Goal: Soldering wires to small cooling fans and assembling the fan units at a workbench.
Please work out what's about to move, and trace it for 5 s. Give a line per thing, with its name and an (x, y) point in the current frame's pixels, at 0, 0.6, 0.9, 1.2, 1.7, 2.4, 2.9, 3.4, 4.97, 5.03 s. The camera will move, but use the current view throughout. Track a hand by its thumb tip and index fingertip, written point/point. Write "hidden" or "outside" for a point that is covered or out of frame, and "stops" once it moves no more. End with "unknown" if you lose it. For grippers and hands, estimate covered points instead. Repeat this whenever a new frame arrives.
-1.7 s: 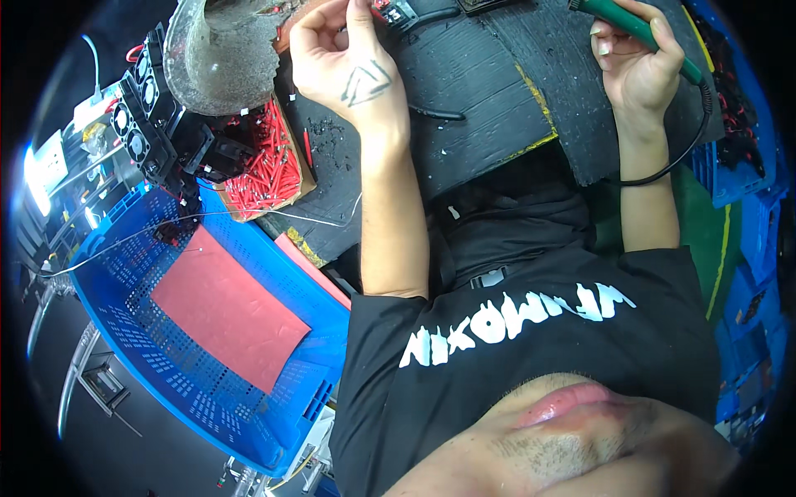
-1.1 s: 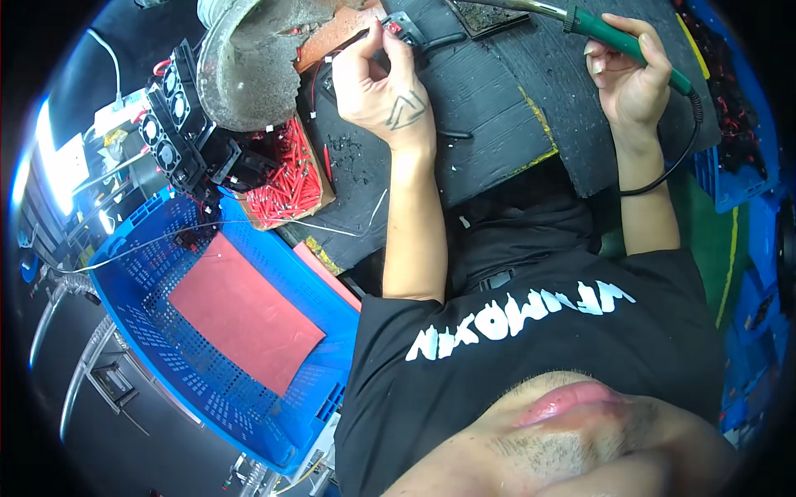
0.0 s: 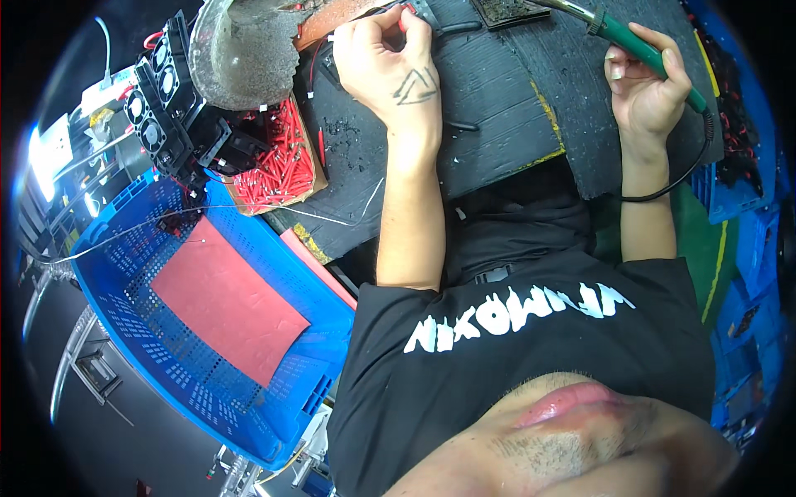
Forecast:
green-handled soldering iron: (612, 30) (623, 12) (640, 20) (635, 17) (636, 4) (620, 17) (620, 16) (620, 7) outside outside
long silver solder wire: (218, 207) (218, 207) (218, 207) (240, 210) (231, 176) (252, 143) (256, 144) (261, 144) (273, 146) (275, 143)
black dual-fan unit: (400, 21) hidden hidden hidden (333, 72) stops
left hand: (408, 11)/(397, 10) (495, 308)/(492, 308) (341, 276)/(335, 275) (371, 221)/(364, 206) (334, 49)/(324, 40) (393, 37)/(381, 30) (392, 34)/(383, 28) (391, 24)/(380, 16) (373, 15)/(359, 9) (383, 17)/(365, 9)
right hand: (673, 60)/(630, 25) (682, 39)/(637, 7) (690, 52)/(651, 20) (689, 50)/(649, 17) (703, 30)/outside (681, 21)/(633, 0) (677, 20)/(631, 1) (674, 9)/outside (673, 0)/outside (674, 1)/outside

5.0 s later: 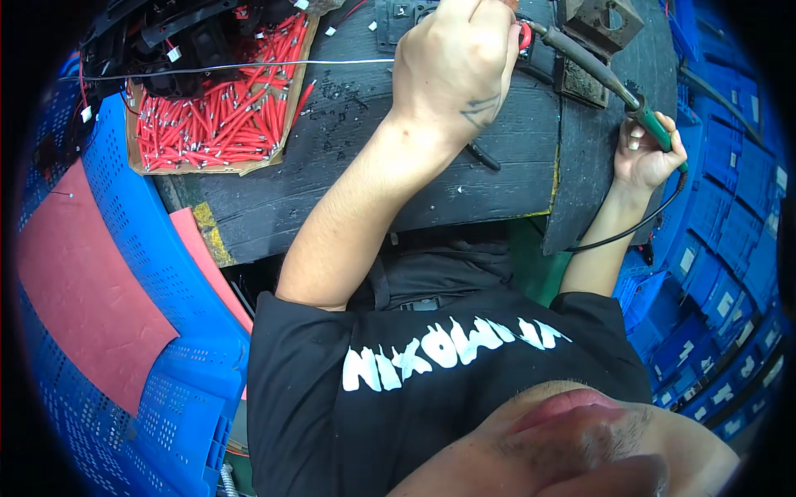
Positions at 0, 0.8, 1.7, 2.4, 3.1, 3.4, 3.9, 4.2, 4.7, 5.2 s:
green-handled soldering iron: (642, 114) (642, 114) (644, 114) (642, 114) (641, 101) (636, 96) (633, 85) (631, 86) (651, 109) (666, 154)
long silver solder wire: (286, 62) (285, 63) (290, 64) (287, 65) (220, 102) (150, 113) stops
black dual-fan unit: (429, 25) (429, 25) (429, 25) (429, 25) (493, 36) (472, 13) (466, 77) (270, 152) hidden hidden
left hand: (519, 19)/(526, 3) (510, 14)/(518, 8) (517, 22)/(515, 13) (516, 15)/(521, 2) (507, 48)/outside (438, 35)/outside (421, 145)/(432, 53) (268, 230)/(215, 178) unknown
right hand: (677, 137)/(656, 111) (677, 137)/(657, 112) (678, 137)/(657, 113) (677, 136)/(656, 111) (671, 128)/(655, 102) (664, 121)/(648, 95) (660, 109)/(643, 82) (659, 105)/(641, 79) (677, 130)/(661, 103) (688, 194)/(673, 155)

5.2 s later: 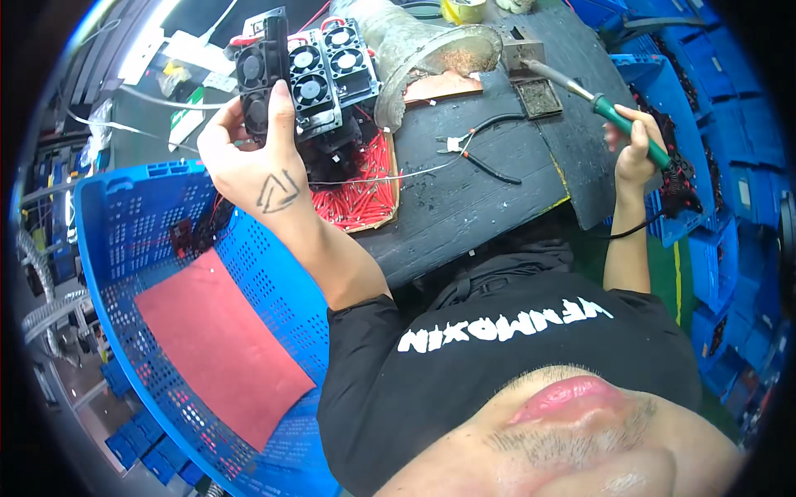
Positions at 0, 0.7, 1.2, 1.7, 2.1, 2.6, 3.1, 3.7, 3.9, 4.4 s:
green-handled soldering iron: (603, 108) (547, 91) (533, 74) stops
black dual-fan unit: (261, 81) (272, 86) (278, 76) (283, 78) (293, 90) (293, 90) (293, 90) hidden hidden hidden
stack of black fan units: (328, 81) (328, 81) (328, 81) (328, 81) (328, 81) (328, 81) (328, 81) (316, 135) (312, 137) (302, 124)
left hand: (287, 83)/(241, 102) (296, 84)/(256, 105) (298, 87)/(262, 95) (286, 95)/(255, 95) (282, 103)/(221, 110) (292, 104)/(221, 116) (243, 111)/(228, 128) (277, 91)/(277, 79) (260, 84)/(250, 77) (273, 108)/(281, 111)
right hand: (637, 120)/(617, 105) (556, 115)/(549, 97) (553, 99)/(529, 75) (509, 127)/(477, 113) (436, 121)/(408, 106) (426, 91)/(408, 76) (328, 69)/(344, 15) (272, 90)/(328, 26) (263, 98)/(299, 39) (257, 109)/(276, 53)

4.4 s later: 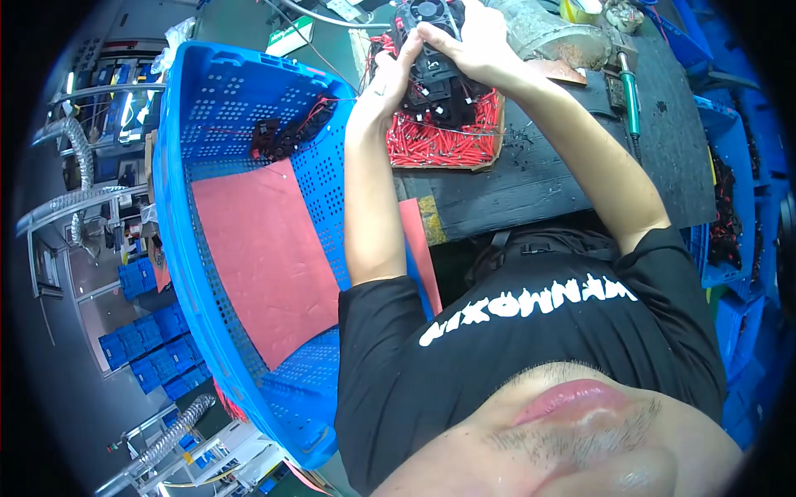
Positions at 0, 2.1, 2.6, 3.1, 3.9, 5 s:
stack of black fan units: (435, 60) (669, 25) (737, 105) (721, 146) (707, 170) hidden

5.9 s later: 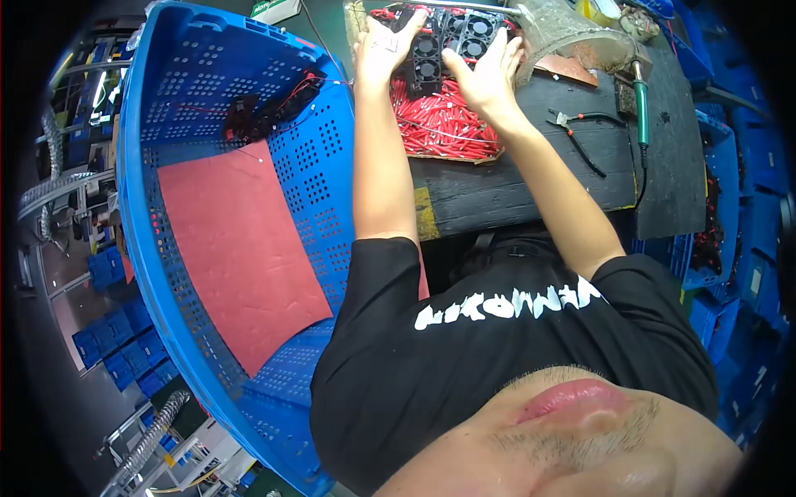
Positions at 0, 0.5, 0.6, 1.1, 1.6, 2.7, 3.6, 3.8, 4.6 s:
stack of black fan units: (445, 45) (431, 47) (431, 44) (431, 50) (430, 47) (417, 70) hidden hidden (709, 155)
left hand: (421, 11)/outside (432, 55)/(377, 18) (433, 54)/(370, 13) (427, 50)/(383, 17) (426, 48)/(397, 12) (398, 79)/(341, 41) unknown
right hand: (440, 57)/(507, 30) (446, 47)/(499, 24) (449, 49)/(499, 27) (444, 48)/(494, 27) (441, 47)/(490, 21) (418, 75)/(459, 28) unknown

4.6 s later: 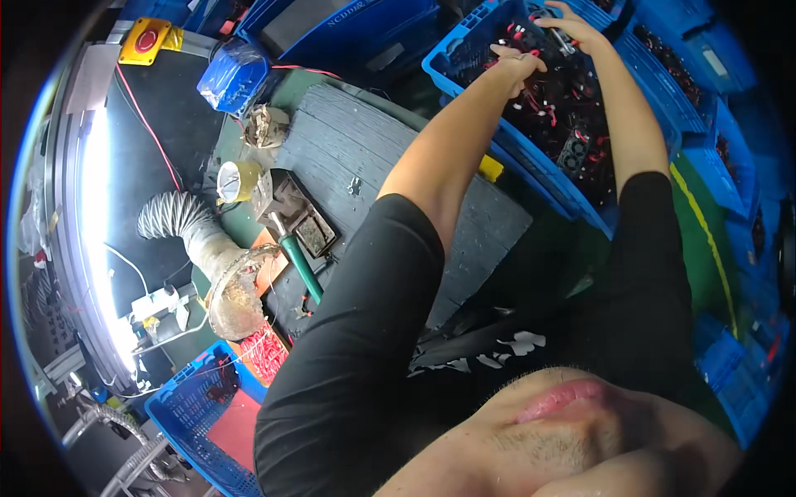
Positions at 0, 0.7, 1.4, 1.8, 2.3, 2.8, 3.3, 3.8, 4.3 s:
pair of black fan units: (234, 295) (234, 295) (255, 260) (251, 263) (222, 323) (268, 316) (407, 231) (624, 133) hidden
left hand: (554, 65)/(506, 50) (192, 292)/(181, 269) (269, 278)/(251, 268) (263, 273)/(246, 270) (221, 321)/(208, 316) (270, 347)/(239, 314) (389, 296)/(337, 248) (227, 369)/(219, 357) (227, 388)/(221, 382)
right hand: (548, 25)/(558, 12) (618, 78)/(610, 71) (563, 106)/(515, 75) (598, 126)/(557, 97) (517, 170)/(485, 143) (323, 381)/(302, 307) (423, 285)/(415, 241) (613, 135)/(621, 129) (595, 147)/(595, 135)

